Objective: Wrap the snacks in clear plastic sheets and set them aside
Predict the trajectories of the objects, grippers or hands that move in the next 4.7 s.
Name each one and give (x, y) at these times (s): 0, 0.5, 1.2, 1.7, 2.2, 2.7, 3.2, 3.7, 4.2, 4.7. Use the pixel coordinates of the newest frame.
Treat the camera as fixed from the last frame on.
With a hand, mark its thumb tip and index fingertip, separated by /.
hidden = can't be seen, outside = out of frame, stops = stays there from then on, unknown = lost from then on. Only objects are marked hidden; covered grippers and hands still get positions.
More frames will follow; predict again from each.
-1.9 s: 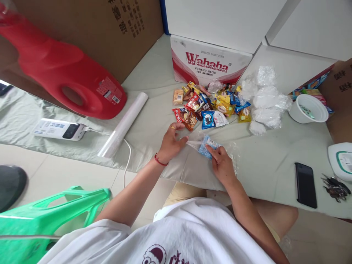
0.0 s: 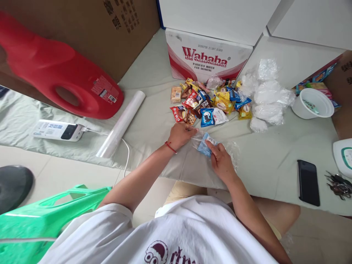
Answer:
clear plastic sheet: (215, 147) (213, 146) (213, 147) (217, 148) (222, 152) stops
left hand: (198, 130)/(194, 132) (186, 130)/(182, 126) (188, 131)/(188, 135) (201, 138)/(203, 137) (211, 150)/(211, 146) (211, 151)/(212, 146) (212, 151)/(212, 146) (211, 152)/(213, 147) stops
right hand: (213, 154)/(205, 142) (213, 153)/(204, 141) (211, 155)/(200, 144) (211, 153)/(211, 134) (235, 151)/(230, 140) (241, 151)/(237, 150) (234, 166)/(230, 162) (267, 151)/(260, 148) (245, 159)/(239, 158) (243, 157)/(246, 155)

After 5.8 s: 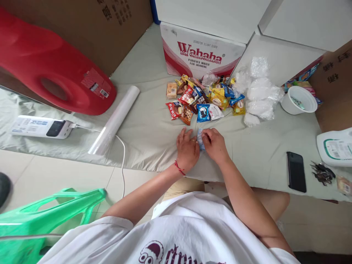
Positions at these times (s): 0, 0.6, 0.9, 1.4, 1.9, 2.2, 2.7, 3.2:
light blue snack packet: (201, 139) (229, 151) (229, 150) (312, 119) (302, 101) (299, 95) (320, 111) (315, 98)
clear plastic sheet: (201, 139) (229, 151) (229, 150) (312, 119) (302, 101) (299, 95) (320, 111) (315, 98)
white plastic tub: (299, 100) (299, 100) (299, 100) (299, 100) (299, 100) (295, 99) (314, 116) (310, 102)
left hand: (195, 142)/(197, 137) (231, 167)/(236, 156) (242, 170)/(243, 169) (243, 195)/(238, 194) (247, 198)/(241, 191) stops
right hand: (204, 134)/(201, 134) (239, 152)/(234, 153) (239, 151)/(234, 151) (320, 119)/(319, 119) unknown

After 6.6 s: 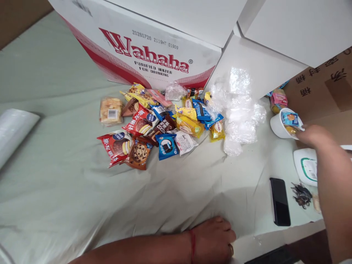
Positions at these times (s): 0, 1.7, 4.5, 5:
light blue snack packet: (290, 120) (297, 122) (292, 108) (283, 90)
clear plastic sheet: (290, 120) (297, 122) (292, 108) (283, 90)
white plastic tub: (286, 124) (286, 124) (282, 115) (275, 101)
pink wrapped snack: (279, 98) (279, 98) (301, 110) (293, 90)
yellow wrapped snack: (291, 130) (289, 123) (287, 114) (279, 97)
left hand: (228, 254)/(221, 250) (227, 250)/(222, 246) (229, 246)/(221, 244) (232, 251)/(225, 242)
right hand: (292, 132)/(296, 127) (296, 129)/(298, 127) (295, 118)/(293, 115) (283, 100)/(283, 96)

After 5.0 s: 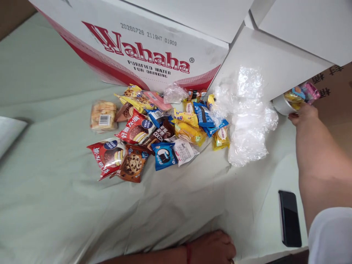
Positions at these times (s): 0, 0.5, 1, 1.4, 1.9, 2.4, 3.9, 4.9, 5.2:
clear plastic sheet: (239, 156) (239, 156) (247, 153) (236, 184) (183, 177) (197, 183) (209, 186) (210, 194) (210, 204)
left hand: outside/(226, 263) outside/(228, 260) outside outside/(232, 245) (185, 194)/(189, 165) (194, 201)/(188, 186) (184, 195)/(180, 179) (179, 201)/(175, 185) (183, 198)/(181, 191)
right hand: (299, 103)/(298, 98) (310, 117)/(302, 116) (247, 164)/(245, 161) (237, 200)/(237, 202) (206, 194)/(205, 183) (205, 197)/(205, 193) (228, 208)/(231, 200) (241, 225)/(240, 216) (233, 230)/(242, 210)

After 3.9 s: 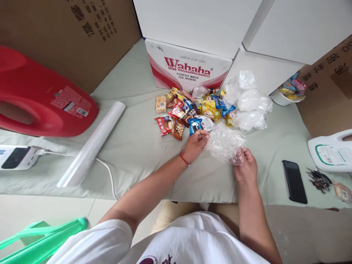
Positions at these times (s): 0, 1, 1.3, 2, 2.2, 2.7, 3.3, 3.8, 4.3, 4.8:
clear plastic sheet: (224, 143) (225, 150) (226, 150) (228, 167) (236, 166) (221, 161) (214, 165) (208, 168) (205, 167) (211, 167)
left hand: (211, 135)/(205, 135) (209, 135)/(203, 137) (211, 136)/(207, 140) (215, 149)/(212, 141) (217, 142)/(213, 140) (208, 148)/(204, 140) (203, 150)/(201, 149) (192, 152)/(192, 145) (179, 165)/(175, 153) (199, 156)/(204, 150)
right hand: (238, 148)/(240, 151) (248, 167)/(248, 168) (242, 164)/(248, 155) (245, 155)/(245, 156) (252, 158)/(253, 158) (250, 158)/(250, 159) (228, 148)/(228, 142) (229, 146)/(224, 144) (231, 141)/(231, 144) (214, 183)/(206, 171)

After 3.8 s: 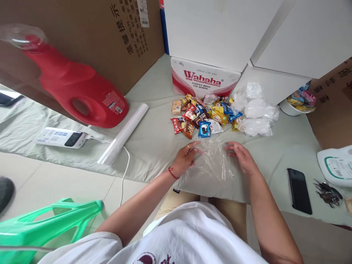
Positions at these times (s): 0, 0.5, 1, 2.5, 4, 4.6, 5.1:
white snack packet: (216, 127) (216, 127) (216, 127) (214, 126) (209, 153) stops
long pink snack packet: (199, 102) (199, 102) (199, 102) (199, 102) (199, 102) (199, 100) (212, 159)
left hand: (200, 148)/(200, 143) (188, 158)/(185, 149) (206, 153)/(210, 149) (200, 151)/(202, 142) stops
right hand: (232, 146)/(229, 145) (235, 144)/(235, 146) (217, 177)/(211, 167) (222, 139)/(216, 131) (209, 162)/(207, 150) (208, 102)/(206, 102) (226, 156)/(222, 154)

